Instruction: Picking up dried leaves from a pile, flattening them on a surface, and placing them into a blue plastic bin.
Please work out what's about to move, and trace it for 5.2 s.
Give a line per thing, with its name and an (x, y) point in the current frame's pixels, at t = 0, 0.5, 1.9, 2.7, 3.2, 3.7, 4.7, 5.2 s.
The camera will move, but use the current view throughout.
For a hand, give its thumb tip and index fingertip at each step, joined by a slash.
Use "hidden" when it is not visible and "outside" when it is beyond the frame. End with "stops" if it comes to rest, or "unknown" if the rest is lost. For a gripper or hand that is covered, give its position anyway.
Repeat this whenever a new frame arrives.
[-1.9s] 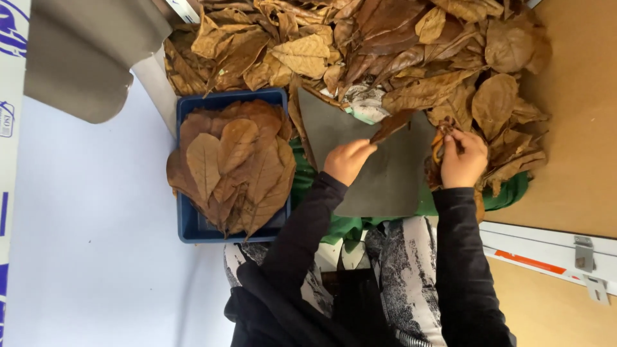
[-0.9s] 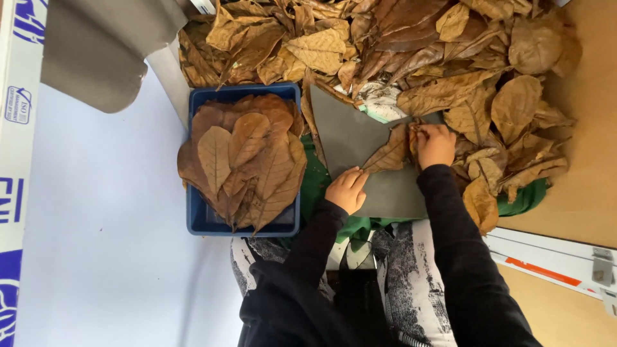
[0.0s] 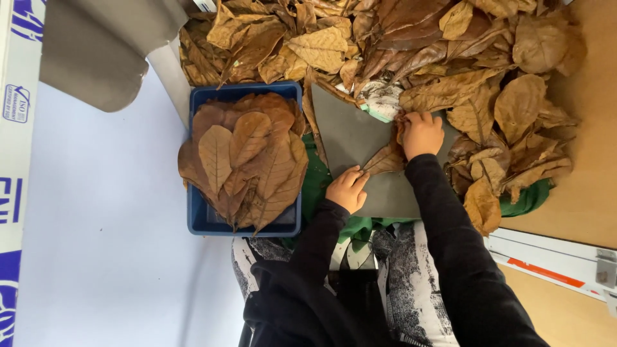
small narrow brown leaf: (389, 157) (400, 145) (391, 156) (389, 154) (298, 109) (198, 158) stops
crumpled orange-brown wiping wad: (401, 131) (370, 167) (412, 138) (405, 146) (406, 159) (395, 162) (398, 164) (447, 183)
long brown veined leaf: (411, 13) (411, 13) (411, 13) (411, 13) (411, 13) (411, 13) outside (393, 141)
left hand: (360, 187)/(370, 173) (362, 185)/(366, 175) (360, 187)/(370, 174) (366, 170)/(361, 167) (292, 155)/(282, 156) (264, 139)/(244, 134) (377, 28)/(373, 29) (347, 180)/(348, 181)
right hand: (406, 124)/(409, 117) (375, 165)/(375, 161) (416, 133)/(420, 127) (410, 143)/(412, 136) (411, 154)/(412, 147) (398, 158)/(399, 157) (404, 163)/(405, 157) (470, 172)/(470, 172)

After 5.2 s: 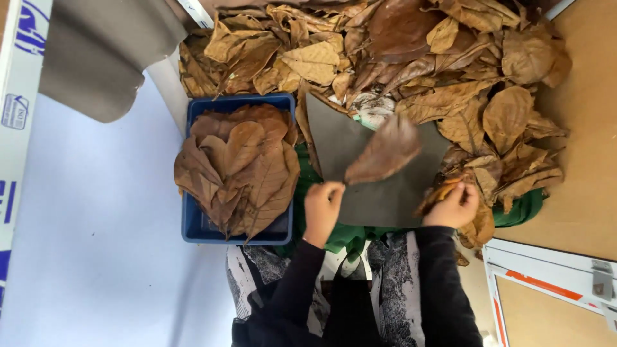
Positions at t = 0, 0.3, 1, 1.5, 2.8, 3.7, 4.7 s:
crumpled orange-brown wiping wad: (441, 194) (359, 188) (403, 147) (358, 195) (401, 149) (397, 147) (388, 177)
long brown veined leaf: (388, 151) (388, 163) (377, 171) (386, 166) (380, 173) (376, 174) (378, 169)
right hand: (464, 184)/(463, 184) (363, 185)/(366, 178) (406, 141)/(408, 137) (366, 192)/(362, 188) (407, 145)/(406, 141) (402, 144)/(401, 139) (395, 170)/(396, 166)

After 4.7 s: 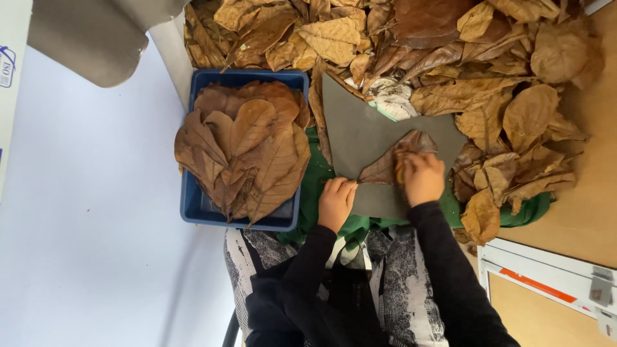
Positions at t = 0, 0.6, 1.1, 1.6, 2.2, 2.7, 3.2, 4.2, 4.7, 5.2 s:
crumpled orange-brown wiping wad: (401, 168) (359, 180) (421, 145) (482, 156) (360, 184) (371, 140) (397, 124) (421, 165) (350, 154) (392, 168)
long brown veined leaf: (395, 159) (407, 158) (399, 161) (407, 155) (388, 147) (373, 158) (381, 155) (391, 154) (397, 147) (388, 151)
left hand: (355, 185)/(355, 185) (354, 185)/(353, 187) (356, 186)/(355, 185) (362, 175)/(358, 172) (345, 185)/(344, 184) (347, 187)/(343, 187) (350, 184)/(344, 187) stops
right hand: (408, 162)/(410, 157) (365, 178)/(362, 174) (427, 141)/(429, 136) (496, 149)/(503, 142) (366, 178)/(365, 172) (377, 134)/(376, 132) (401, 118)/(405, 116) (426, 158)/(431, 154) (354, 150)/(353, 143) (396, 166)/(395, 162)

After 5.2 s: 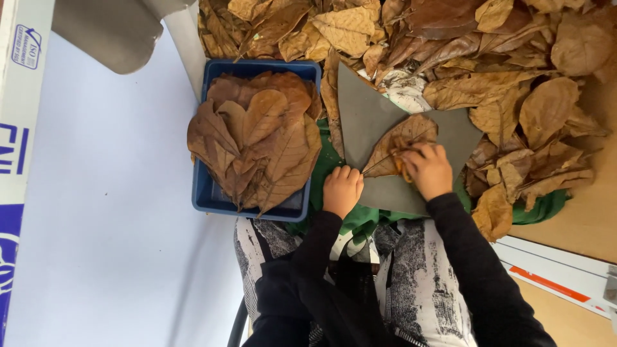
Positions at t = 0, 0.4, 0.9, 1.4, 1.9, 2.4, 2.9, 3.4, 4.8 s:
crumpled orange-brown wiping wad: (403, 162) (451, 143) (369, 164) (404, 113) (374, 140) (415, 146) (375, 163) (403, 130) (414, 163)
long brown veined leaf: (400, 144) (402, 145) (406, 141) (390, 149) (412, 139) (397, 145) (409, 140) (389, 152) (232, 100)
left hand: (362, 175)/(355, 181) (362, 176)/(355, 182) (361, 177)/(354, 182) (361, 176)/(356, 182) (362, 176)/(356, 180) (362, 176)/(355, 181) (361, 177)/(355, 181) (362, 176)/(354, 181) (246, 141)/(234, 159)
right hand: (407, 159)/(407, 155) (461, 128)/(462, 125) (376, 162)/(372, 159) (410, 108)/(412, 103) (382, 136)/(378, 135) (422, 146)/(421, 140) (382, 160)/(378, 156) (410, 125)/(412, 119) (418, 162)/(420, 161)

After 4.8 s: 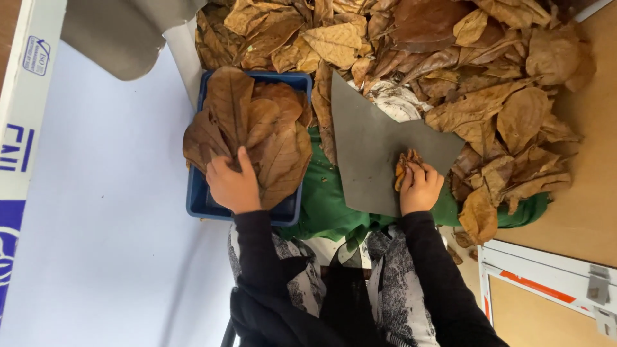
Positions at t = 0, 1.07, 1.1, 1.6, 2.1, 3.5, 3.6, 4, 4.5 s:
crumpled orange-brown wiping wad: (405, 168) (410, 171) (409, 171) (414, 175) (420, 174) (355, 171) (364, 180) (427, 153) (356, 172)
round glossy reddish-brown leaf: (426, 22) (432, 17) (432, 16) (429, 4) (392, 155) stops
left hand: (242, 147)/(231, 164) (379, 40)/(380, 39) (379, 40)/(378, 38) (371, 54)/(373, 50) (348, 179)/(351, 175) (346, 180)/(349, 180) stops
right hand: (409, 166)/(410, 165) (414, 174)/(417, 167) (414, 174)/(417, 167) (419, 178)/(421, 172) (428, 171)/(435, 166) (361, 176)/(355, 167) (371, 181)/(366, 172) (433, 155)/(431, 146) (362, 174)/(357, 166)

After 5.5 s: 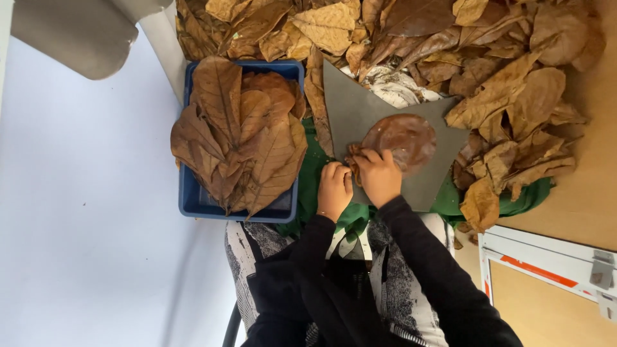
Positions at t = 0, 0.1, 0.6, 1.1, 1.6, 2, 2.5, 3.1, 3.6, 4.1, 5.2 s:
crumpled orange-brown wiping wad: (356, 163) (360, 151) (423, 129) (359, 158) (405, 126) (405, 129) (371, 143) (410, 124) (386, 129) (380, 142) (466, 183)
round glossy reddish-brown leaf: (401, 144) (400, 144) (392, 148) (401, 144) (391, 147) (391, 148) (399, 144) (393, 148) (398, 147) (405, 145) (400, 188)
left hand: (348, 171)/(349, 174) (348, 172)/(351, 173) (347, 172)/(350, 172) (347, 172)/(350, 172) (349, 172)/(351, 171) (350, 171)/(352, 170) (350, 171)/(351, 172) (350, 171)/(352, 171) (350, 173)/(352, 173) (351, 172)/(353, 172) (369, 154)/(361, 155)
right hand: (363, 164)/(356, 159) (368, 152)/(361, 146) (427, 127)/(429, 122) (366, 160)/(359, 154) (410, 124)/(408, 121) (410, 122)/(410, 119) (376, 143)/(371, 136) (415, 123)/(415, 116) (390, 129)/(388, 122) (386, 140)/(383, 133) (471, 185)/(478, 179)

